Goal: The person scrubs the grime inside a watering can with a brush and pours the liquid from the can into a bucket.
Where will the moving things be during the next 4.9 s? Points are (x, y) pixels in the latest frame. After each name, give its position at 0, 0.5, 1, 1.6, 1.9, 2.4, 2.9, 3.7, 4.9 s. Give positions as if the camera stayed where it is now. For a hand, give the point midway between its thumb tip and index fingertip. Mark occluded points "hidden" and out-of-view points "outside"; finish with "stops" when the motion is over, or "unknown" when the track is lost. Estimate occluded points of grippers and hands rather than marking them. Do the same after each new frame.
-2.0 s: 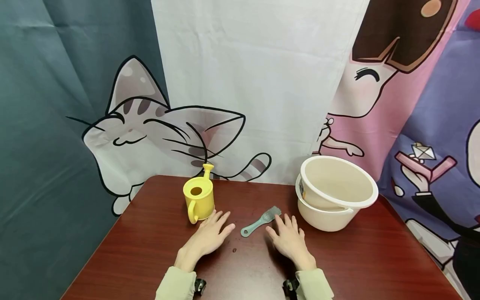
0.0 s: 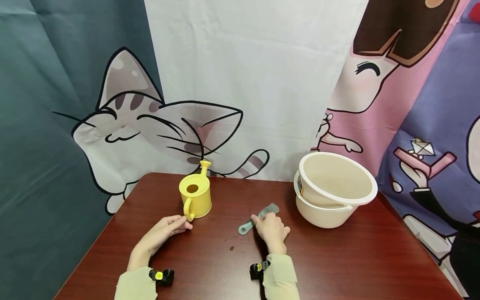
yellow watering can: (196, 195) (196, 195) (195, 195) (195, 195) (195, 196) (195, 196) (196, 198) (200, 197) (215, 197)
gray-green scrub brush: (259, 217) (259, 218) (260, 218) (263, 219) (263, 218) (264, 220) (260, 223) (266, 214) (266, 195)
left hand: (187, 223) (183, 219) (187, 212) (190, 212) (193, 213) (194, 209) (199, 213) (200, 215) (215, 219)
right hand: (255, 224) (252, 223) (252, 226) (260, 227) (262, 228) (266, 232) (265, 235) (272, 221) (275, 204)

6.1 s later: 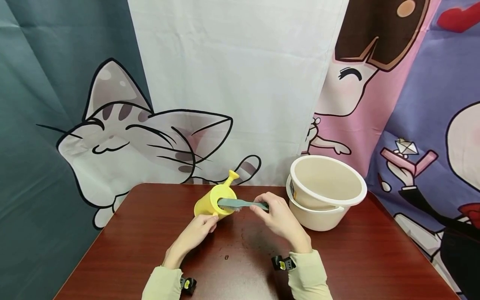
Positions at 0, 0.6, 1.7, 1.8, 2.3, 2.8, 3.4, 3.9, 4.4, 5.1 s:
gray-green scrub brush: (243, 203) (237, 207) (234, 212) stops
left hand: (213, 225) (217, 230) (224, 232) (224, 232) (225, 233) (223, 233) stops
right hand: (252, 208) (245, 211) (237, 213) (236, 214) (236, 216) (240, 215) (241, 214) (233, 214) (236, 219) (239, 216)

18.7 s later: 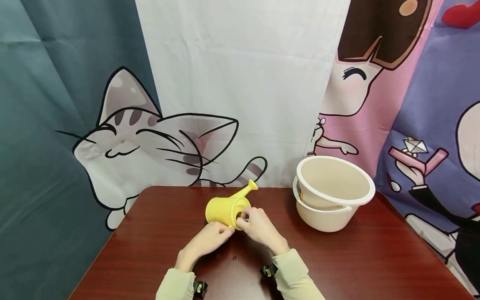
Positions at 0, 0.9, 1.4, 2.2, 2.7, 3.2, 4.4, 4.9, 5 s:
right hand: (242, 225) (254, 220) (248, 218) (240, 223) (250, 221) (245, 221) (246, 224) (251, 222) (250, 222)

